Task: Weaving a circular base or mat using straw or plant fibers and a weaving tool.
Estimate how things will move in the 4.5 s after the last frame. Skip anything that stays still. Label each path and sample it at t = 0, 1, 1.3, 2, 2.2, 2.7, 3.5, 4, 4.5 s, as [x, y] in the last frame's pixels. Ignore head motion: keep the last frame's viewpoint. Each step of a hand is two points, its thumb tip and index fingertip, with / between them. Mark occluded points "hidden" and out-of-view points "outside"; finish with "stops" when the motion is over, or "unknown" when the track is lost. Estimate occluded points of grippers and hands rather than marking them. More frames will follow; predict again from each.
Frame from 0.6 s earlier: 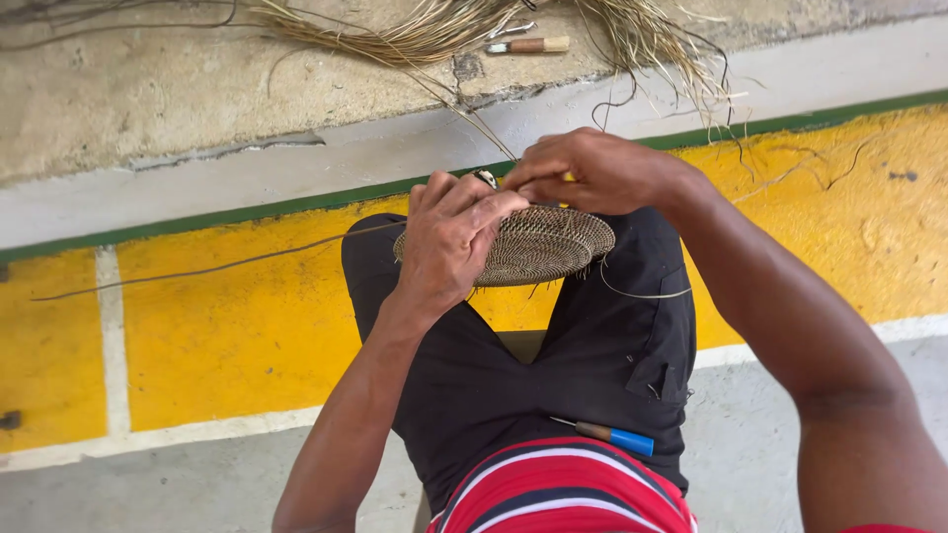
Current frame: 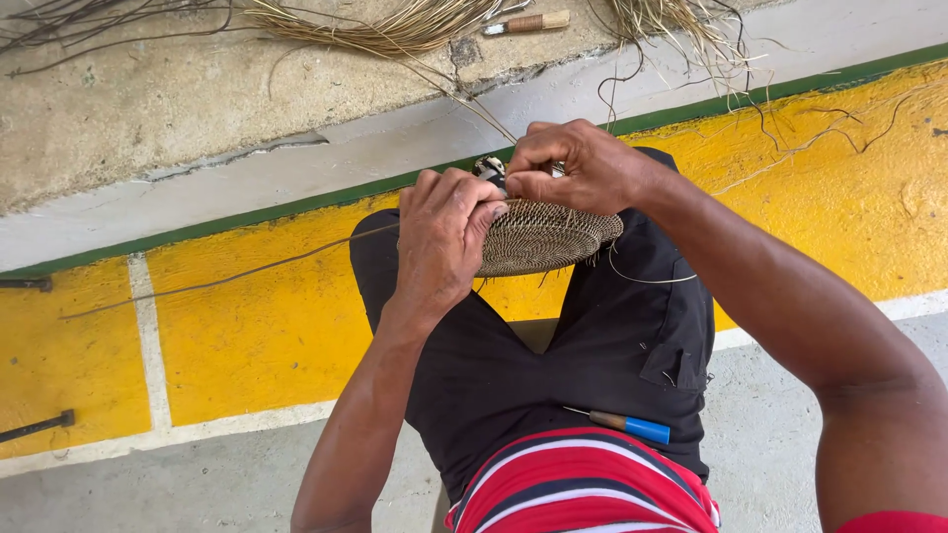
round woven straw mat: [521, 237] [506, 242] [504, 246] [504, 250] [507, 247] [517, 248] [503, 241] [500, 240] [500, 231]
blue-handled awl: [625, 423] [625, 423] [625, 423] [625, 423] [625, 423] [611, 429] [545, 260] [546, 272] [531, 259]
left hand: [507, 207]/[498, 198] [481, 205]/[492, 185] [500, 237]/[483, 190] [495, 203]/[479, 176] [492, 206]/[493, 202] [496, 211]/[499, 203] [498, 224]/[504, 212] [497, 226]/[501, 213] [496, 219]/[501, 202]
right hand: [510, 200]/[504, 194] [521, 205]/[510, 189] [518, 212]/[509, 196] [514, 216]/[509, 200] [538, 252]/[537, 228] [619, 435]/[614, 413] [542, 274]/[541, 240] [535, 278]/[536, 239] [556, 242]/[550, 217]

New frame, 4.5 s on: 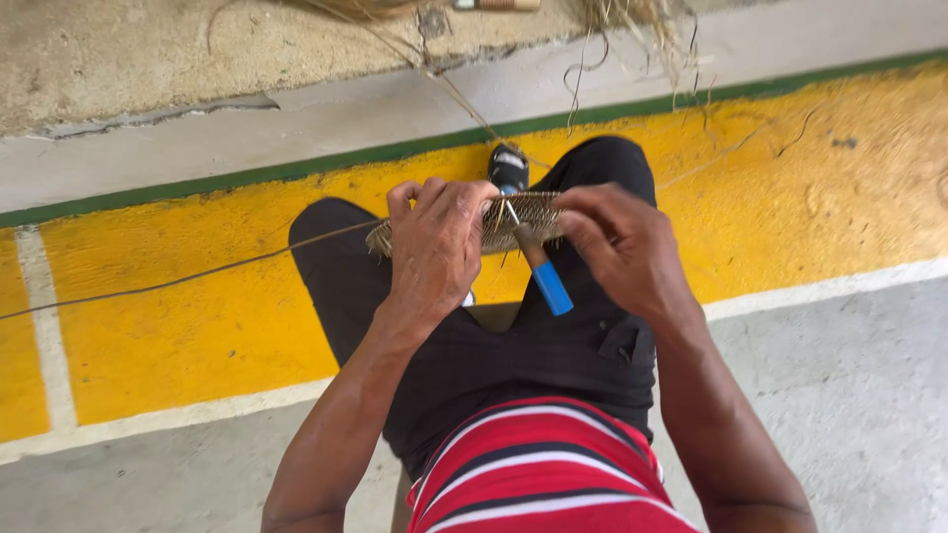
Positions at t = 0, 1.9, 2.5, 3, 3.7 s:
round woven straw mat: [492, 222] [477, 226] [469, 232] [469, 232] [487, 228]
single pale straw strand: hidden hidden [499, 149] [506, 226] [373, 399]
left hand: [485, 208]/[493, 191] [491, 224]/[495, 192] [484, 102]/[485, 108] [423, 67]/[434, 65] [494, 178]/[481, 172]

